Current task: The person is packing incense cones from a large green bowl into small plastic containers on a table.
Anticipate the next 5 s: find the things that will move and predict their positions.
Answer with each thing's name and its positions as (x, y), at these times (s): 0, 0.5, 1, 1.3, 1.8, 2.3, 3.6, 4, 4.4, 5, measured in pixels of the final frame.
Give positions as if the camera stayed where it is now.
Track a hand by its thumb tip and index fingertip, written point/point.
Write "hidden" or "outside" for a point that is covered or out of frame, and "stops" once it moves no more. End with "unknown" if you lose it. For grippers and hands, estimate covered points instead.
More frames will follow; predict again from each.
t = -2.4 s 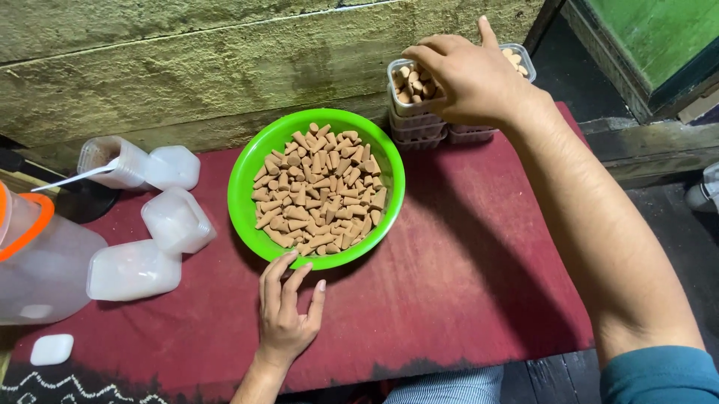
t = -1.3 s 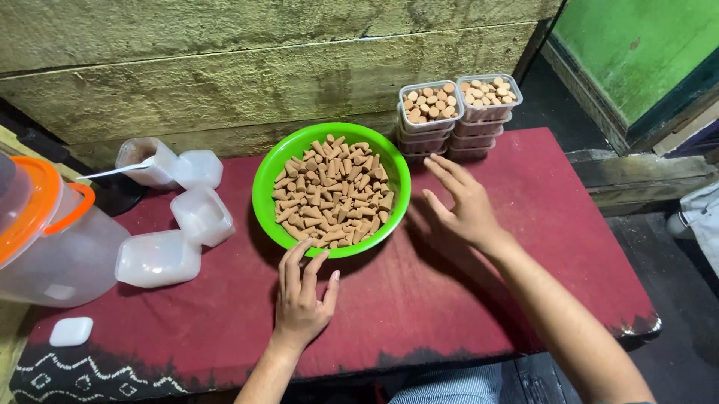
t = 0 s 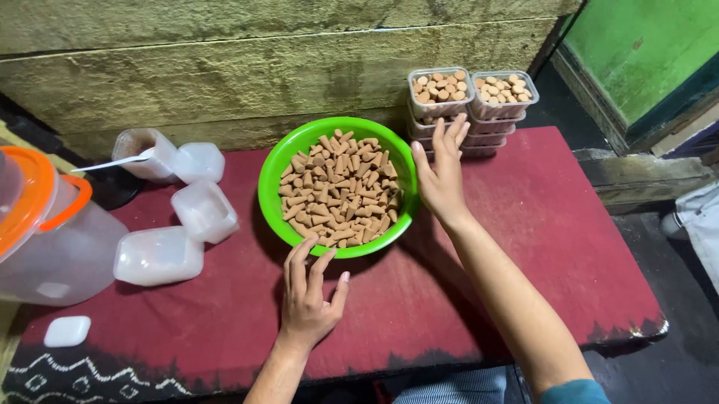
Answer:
small clear plastic container: (203, 210) (203, 210) (203, 210) (203, 210) (203, 210) (203, 210) (207, 199) (379, 299) (376, 293) (376, 293)
left hand: (344, 272)/(333, 252) (326, 260)/(274, 230) (328, 259)/(265, 228) (326, 259)/(263, 227) (327, 262)/(266, 228) (240, 228)/(229, 216) (226, 207)/(198, 221) (373, 330)/(348, 322) (363, 275)/(356, 269) (362, 195)/(365, 184)
right hand: (417, 144)/(444, 114) (407, 208)/(420, 167) (408, 212)/(417, 166) (407, 215)/(416, 169) (408, 218)/(411, 176) (407, 217)/(407, 178) (404, 219)/(401, 187) (404, 218)/(402, 187) (401, 217)/(399, 183) (403, 210)/(420, 174)

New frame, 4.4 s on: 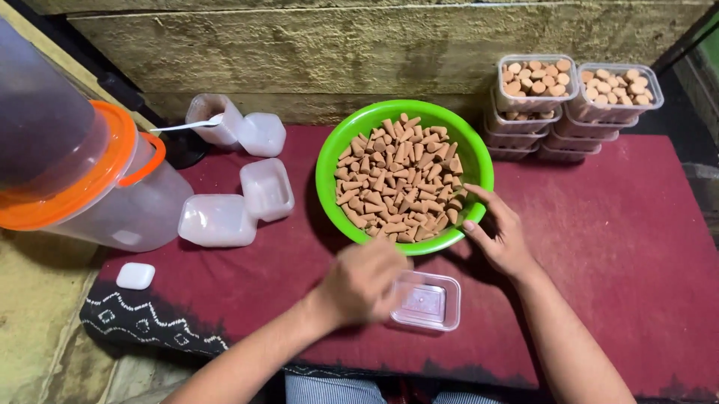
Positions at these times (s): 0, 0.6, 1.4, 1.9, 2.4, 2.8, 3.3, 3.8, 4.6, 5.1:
small clear plastic container: (425, 302) (425, 302) (425, 302) (425, 302) (425, 302) (425, 302) (425, 302) (405, 300) stops
brown incense cone: hidden hidden hidden hidden hidden (442, 262) (421, 281) (407, 289) stops
brown incense cone: hidden hidden hidden hidden hidden hidden hidden hidden (399, 258) (397, 273)
left hand: (414, 280)/(407, 271) (422, 191)/(426, 179) (404, 208)/(406, 198) (411, 210)/(410, 208) (451, 246)/(460, 240) (438, 261)/(453, 248) (412, 323)/(405, 278) (394, 326)/(389, 274) (384, 340)/(375, 263) (373, 211)/(378, 205)
right hand: (462, 220)/(465, 183) (466, 214)/(493, 178) (438, 282)/(441, 282) (456, 248)/(449, 241) (450, 247)/(447, 242) (453, 261)/(460, 253) (434, 288)/(429, 280) (418, 264)/(415, 257) (409, 272)/(416, 268) (404, 294)/(408, 298)

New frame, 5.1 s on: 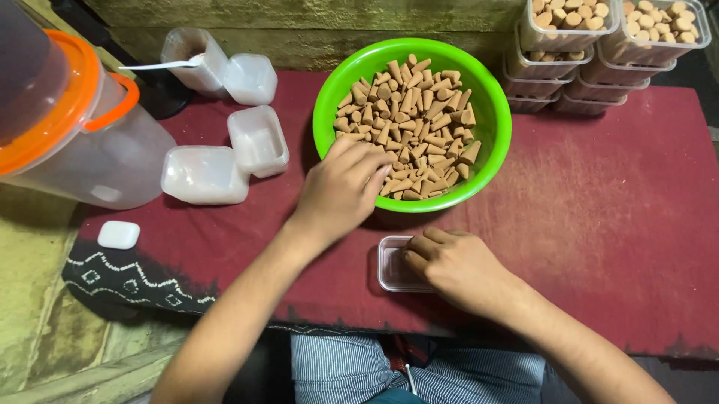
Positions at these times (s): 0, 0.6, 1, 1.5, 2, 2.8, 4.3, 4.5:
brown incense cone: (407, 237) (401, 253) stops
left hand: (386, 168)/(391, 161) (394, 126)/(392, 134) (390, 163)/(395, 167) (374, 265)/(383, 260) (379, 274)/(385, 263) (401, 161)/(401, 173) (376, 278)/(387, 279) (387, 274)/(392, 277)
right hand: (415, 258)/(419, 262) (446, 253)/(437, 246) (476, 224)/(474, 214) (472, 221)/(468, 214) (427, 159)/(431, 159) (444, 288)/(431, 270) (417, 174)/(428, 171) (398, 193)/(415, 181)

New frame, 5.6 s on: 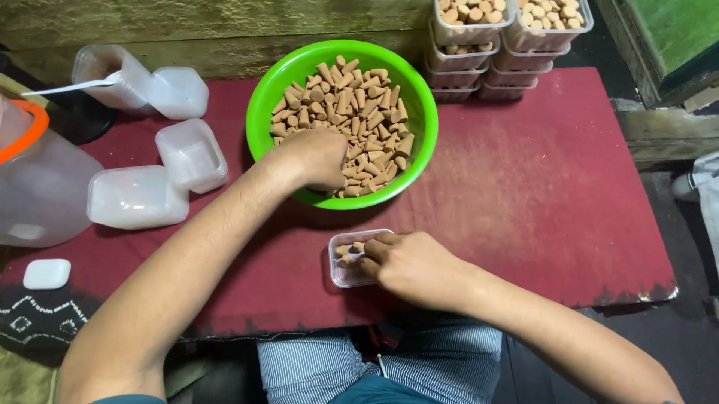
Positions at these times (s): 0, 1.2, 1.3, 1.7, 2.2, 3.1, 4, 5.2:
left hand: (339, 180)/(332, 174) (357, 263)/(363, 271) (350, 252)/(359, 259) (337, 135)/(330, 127) (326, 111)/(342, 75) (341, 275)/(339, 269) (320, 146)/(320, 148) (335, 121)/(340, 110)
right hand: (371, 264)/(371, 266) (364, 148)/(372, 138) (367, 145)/(376, 130) (394, 278)/(382, 269) (385, 273)/(356, 273) (357, 105)/(352, 94) (361, 116)/(354, 106) (361, 251)/(361, 248)

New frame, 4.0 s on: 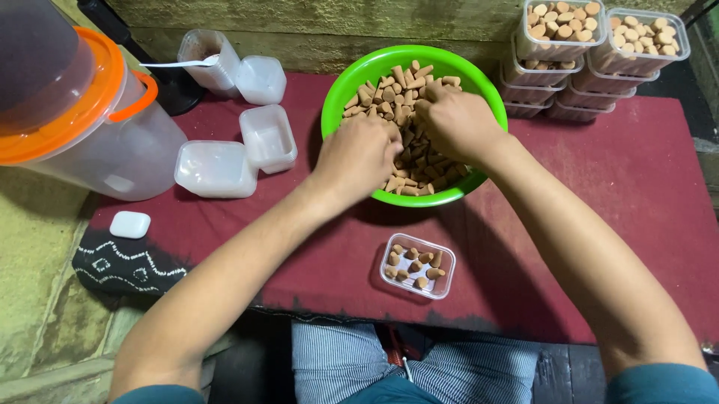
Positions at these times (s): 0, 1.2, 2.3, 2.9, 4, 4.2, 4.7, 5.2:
left hand: (394, 147)/(392, 148) (414, 124)/(421, 114) (398, 231)/(404, 222) (399, 238)/(405, 229) (400, 207)/(405, 199) (417, 165)/(421, 157) (428, 122)/(447, 99) (458, 220)/(459, 204)
right hand: (431, 123)/(425, 113) (421, 252)/(421, 249) (436, 278)/(435, 274) (434, 277)/(442, 279) (466, 254)/(454, 242) (468, 225)/(466, 216) (501, 251)/(497, 244) (465, 228)/(472, 202)

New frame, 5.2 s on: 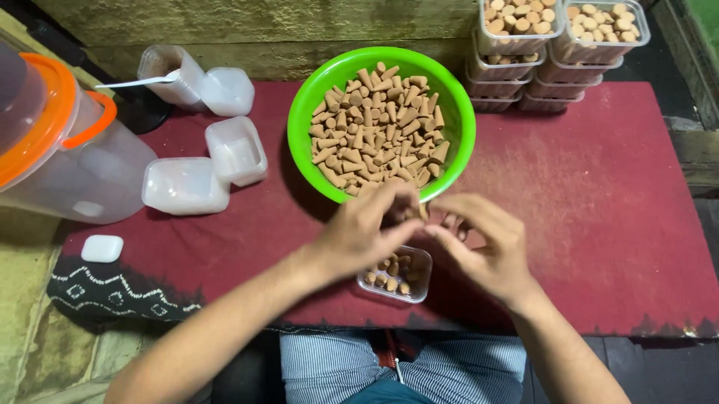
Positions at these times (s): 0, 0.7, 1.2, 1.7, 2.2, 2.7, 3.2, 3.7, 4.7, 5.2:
brown incense cone: hidden hidden hidden (381, 225) (406, 280) stops
left hand: (421, 224)/(419, 208) (390, 129)/(395, 118) (381, 121)/(392, 130) (373, 234)/(389, 220) (406, 288)/(412, 275) (411, 295)/(409, 287) (400, 287)/(393, 272) (333, 227)/(333, 220) (363, 251)/(364, 247) (355, 248)/(356, 245)
right hand: (426, 232)/(431, 205) (406, 285)/(415, 285) (408, 284)/(418, 283) (406, 286)/(411, 277) (420, 292)/(420, 283) (441, 266)/(438, 258) (420, 148)/(414, 134) (408, 121)/(406, 116) (409, 267)/(415, 260) (414, 273)/(414, 274)

